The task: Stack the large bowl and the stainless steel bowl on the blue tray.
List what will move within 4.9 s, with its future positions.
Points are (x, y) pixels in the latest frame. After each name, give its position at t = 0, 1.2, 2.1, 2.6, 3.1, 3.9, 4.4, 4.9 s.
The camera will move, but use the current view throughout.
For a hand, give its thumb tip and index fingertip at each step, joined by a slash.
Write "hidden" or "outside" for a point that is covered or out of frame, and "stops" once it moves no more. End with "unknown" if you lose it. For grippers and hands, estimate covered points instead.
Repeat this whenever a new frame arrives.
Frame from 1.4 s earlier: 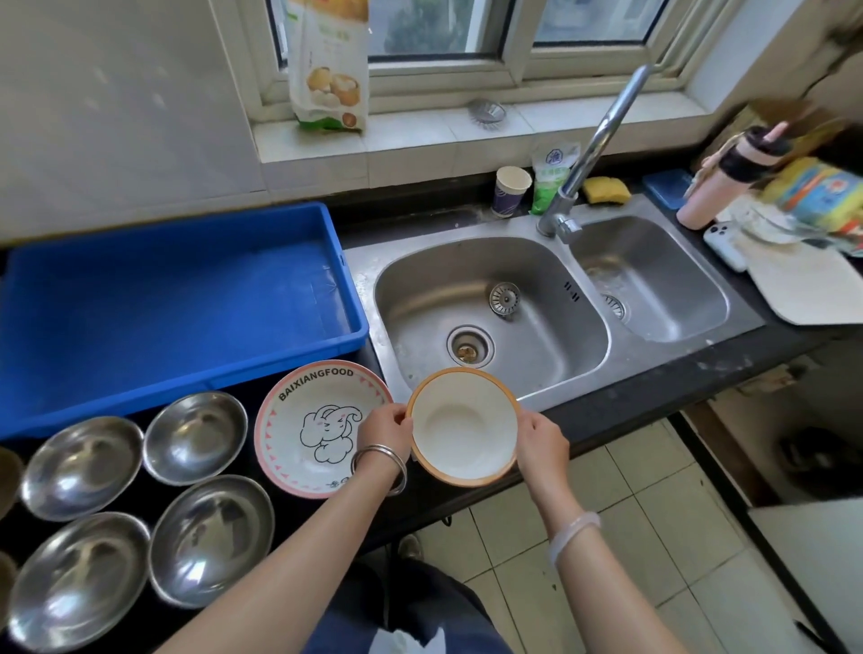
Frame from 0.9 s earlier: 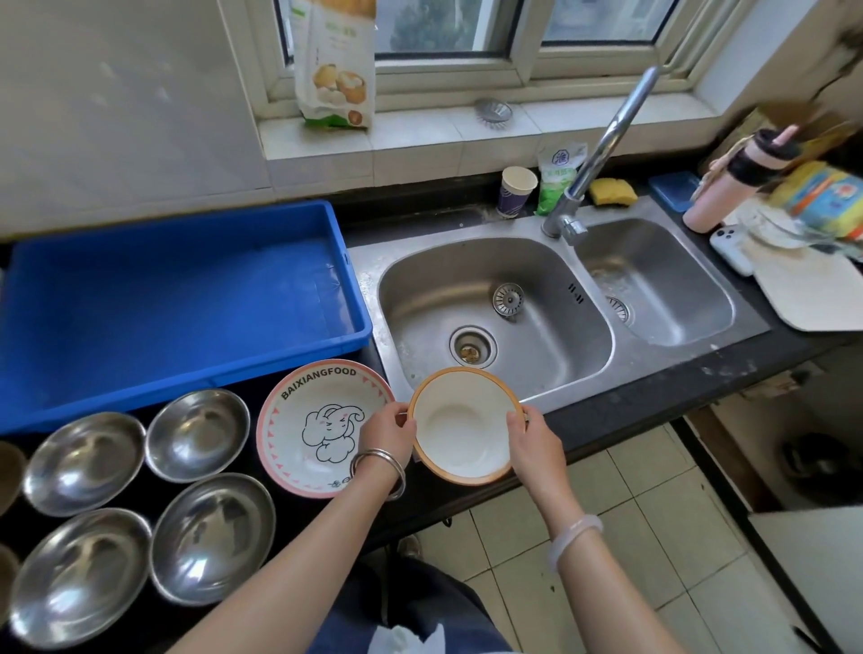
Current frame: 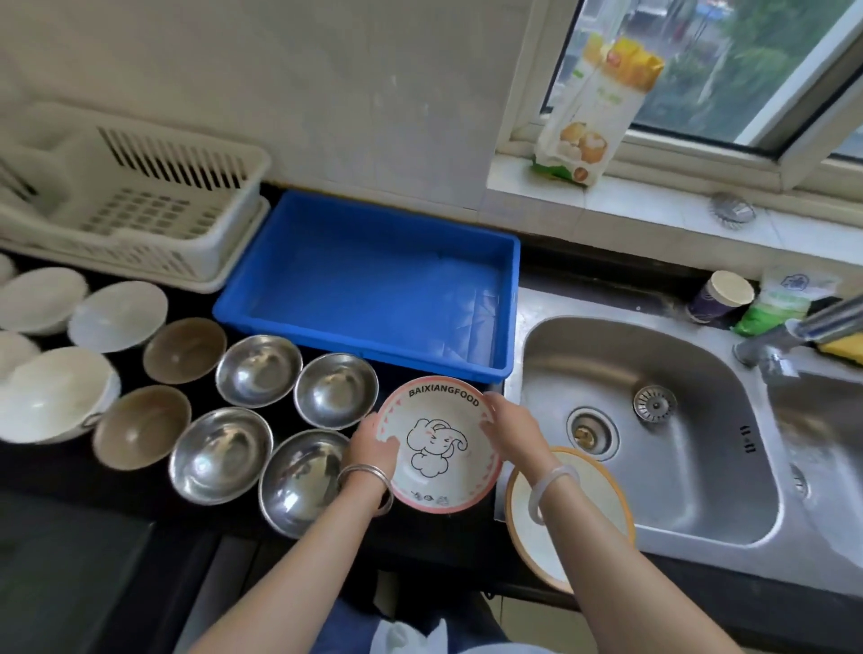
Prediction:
orange-rimmed large bowl: (577, 519) (577, 519) (577, 519) (577, 519) (577, 519) (565, 519) (489, 392) (343, 244)
pink-rimmed elephant bowl: (438, 444) (320, 265) (307, 238) (307, 229) (301, 240) stops
left hand: (390, 439)/(391, 423) (272, 274)/(290, 264) (282, 265)/(286, 268) (284, 258)/(290, 258) (339, 294)/(342, 286) (519, 493)/(524, 459) (440, 359)/(443, 368) (293, 245)/(297, 242)
right hand: (488, 416)/(476, 402) (375, 278)/(379, 272) (350, 269)/(349, 271) (357, 258)/(349, 262) (398, 278)/(388, 279) (621, 529)/(619, 505) (544, 405)/(540, 384) (391, 246)/(385, 241)

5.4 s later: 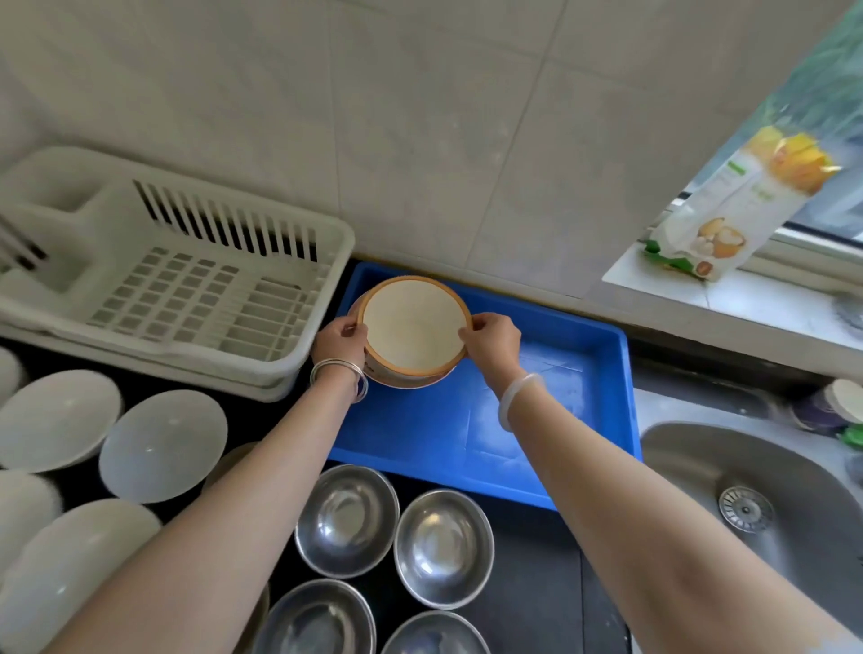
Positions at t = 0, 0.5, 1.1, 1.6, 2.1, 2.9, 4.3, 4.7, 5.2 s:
stainless steel bowl: (444, 547) (444, 547) (444, 547) (444, 547) (470, 560) (499, 610) (517, 395) (511, 376) (506, 343)
stainless steel bowl: (434, 635) (434, 635) (434, 635) (434, 635) outside (448, 608) (510, 435) (506, 415) (504, 378)
left hand: (359, 324)/(361, 318) (355, 330)/(355, 321) (363, 385)/(358, 369) (412, 617)/(406, 590) (410, 620)/(421, 617) (443, 585)/(439, 565) (481, 395)/(475, 384) (477, 383)/(475, 381) (483, 364)/(479, 355)
right hand: (470, 338)/(461, 339) (457, 334)/(451, 330) (488, 361)/(475, 352) (496, 547)/(492, 530) (518, 554)/(507, 563) (545, 599)/(544, 606) (551, 393)/(547, 395) (544, 380)/(541, 381) (536, 357)/(531, 356)

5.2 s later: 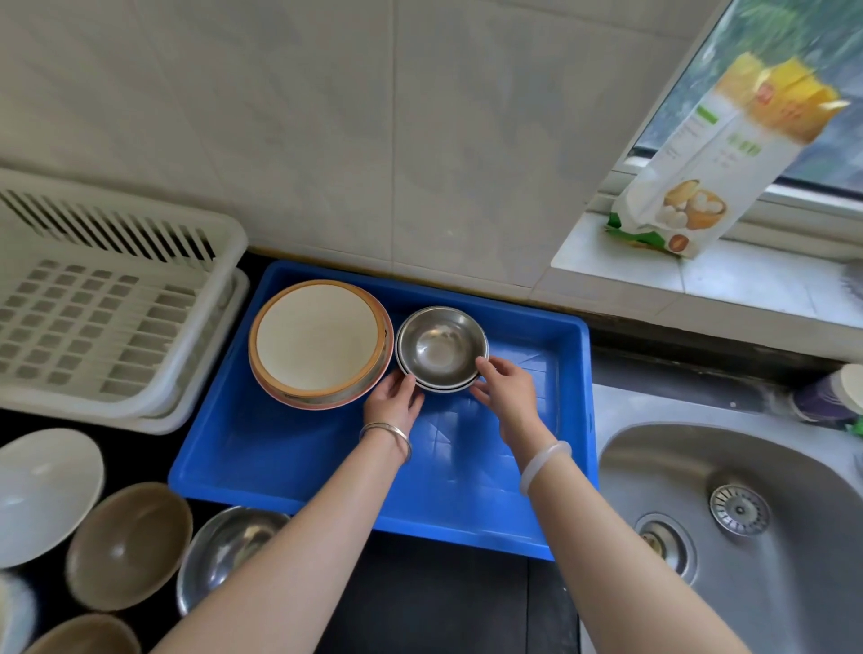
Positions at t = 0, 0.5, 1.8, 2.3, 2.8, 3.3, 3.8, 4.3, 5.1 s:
stainless steel bowl: (225, 553) (225, 553) (246, 592) outside outside (342, 498) (446, 349) (444, 339) (443, 340)
stainless steel bowl: hidden hidden outside outside hidden hidden hidden hidden (447, 386)
left hand: (412, 374)/(412, 362) (408, 385)/(401, 377) outside outside outside (284, 512)/(287, 510) (402, 367)/(412, 359) (419, 368)/(405, 352) (381, 409)/(375, 390)
right hand: (479, 360)/(477, 358) (492, 367)/(482, 364) (303, 586)/(290, 569) (303, 653)/outside (299, 641)/(302, 622) (394, 479)/(385, 486) (489, 347)/(478, 350) (486, 335)/(473, 339) (482, 382)/(475, 372)

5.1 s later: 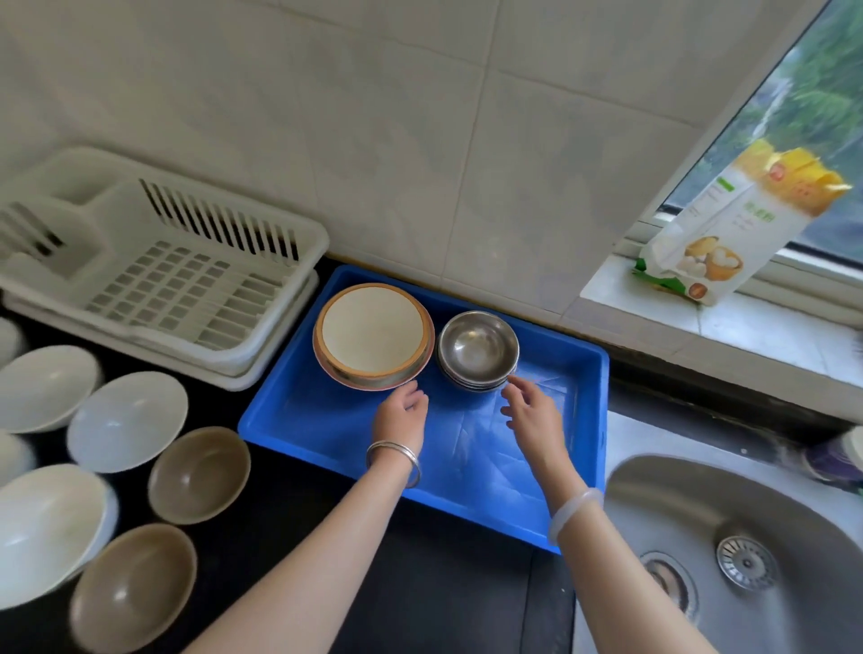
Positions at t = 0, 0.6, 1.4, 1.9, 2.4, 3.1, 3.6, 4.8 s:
small brown bowl: (200, 475) (200, 475) (173, 530) (132, 595) (160, 574) (479, 440) (546, 419) (555, 377)
small brown bowl: (134, 588) (134, 588) (146, 584) (120, 619) hidden hidden hidden hidden
left hand: (421, 393)/(416, 379) (156, 614)/(146, 583) (116, 631)/(110, 604) (105, 625)/(104, 599) (109, 615)/(115, 585) (438, 441)/(442, 428) (512, 424)/(516, 416) (528, 388)/(534, 379)
right hand: (510, 384)/(504, 376) (262, 493)/(267, 476) (225, 515)/(212, 512) (188, 556)/(185, 550) (204, 551)/(196, 540) (509, 460)/(498, 455) (548, 450)/(544, 436) (571, 401)/(561, 396)

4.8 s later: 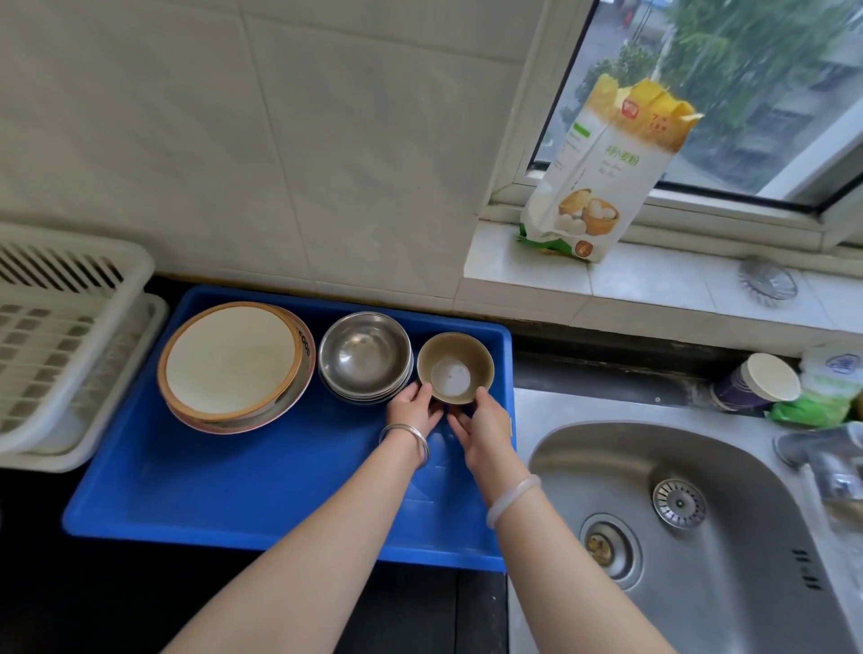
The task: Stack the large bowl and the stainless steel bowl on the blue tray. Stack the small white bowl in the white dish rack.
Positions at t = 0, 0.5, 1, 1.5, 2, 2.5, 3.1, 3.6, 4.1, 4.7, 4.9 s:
left hand: (428, 387)/(435, 375) (371, 433)/(377, 424) outside outside outside outside outside outside outside outside outside
right hand: (476, 391)/(467, 387) (442, 439)/(425, 441) (96, 556)/(84, 567) outside/(1, 530) outside outside outside outside outside outside outside

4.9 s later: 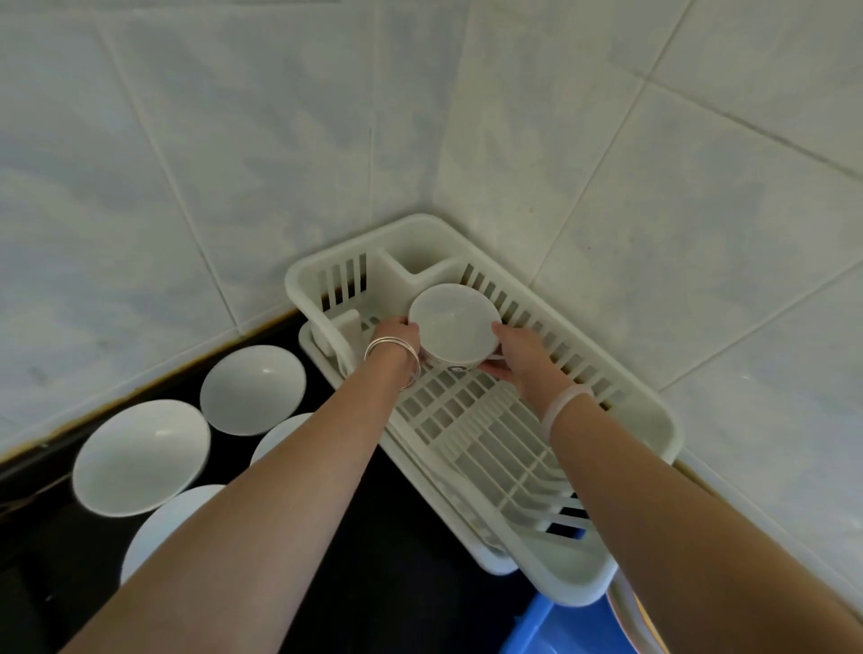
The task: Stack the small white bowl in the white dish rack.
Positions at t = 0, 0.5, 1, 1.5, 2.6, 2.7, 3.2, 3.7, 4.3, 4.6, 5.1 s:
small white bowl: (275, 434) (275, 434) (275, 434) (275, 434) (215, 538) (217, 534) (238, 518) (472, 369) (545, 403) (544, 406) (548, 410)
small white bowl: (162, 526) (162, 526) (162, 526) (205, 549) (218, 601) (218, 601) (228, 596) (471, 437) (543, 450) stops
left hand: (413, 330)/(421, 325) (408, 325)/(410, 326) (290, 419)/(300, 389) (147, 611)/(122, 557) (139, 591)/(139, 554) (140, 592)/(140, 553) (146, 578)/(149, 532) (408, 387)/(413, 351) (509, 422)/(513, 396) (511, 423)/(514, 396) (510, 413)/(517, 406)
right hand: (489, 327)/(488, 336) (501, 316)/(490, 331) (372, 422)/(356, 435) (333, 506)/(341, 500) (254, 549)/(246, 558) (253, 551)/(258, 541) (262, 494)/(268, 485) (533, 338)/(528, 376) (579, 367)/(576, 388) (573, 375)/(576, 392) (604, 395)/(595, 415)

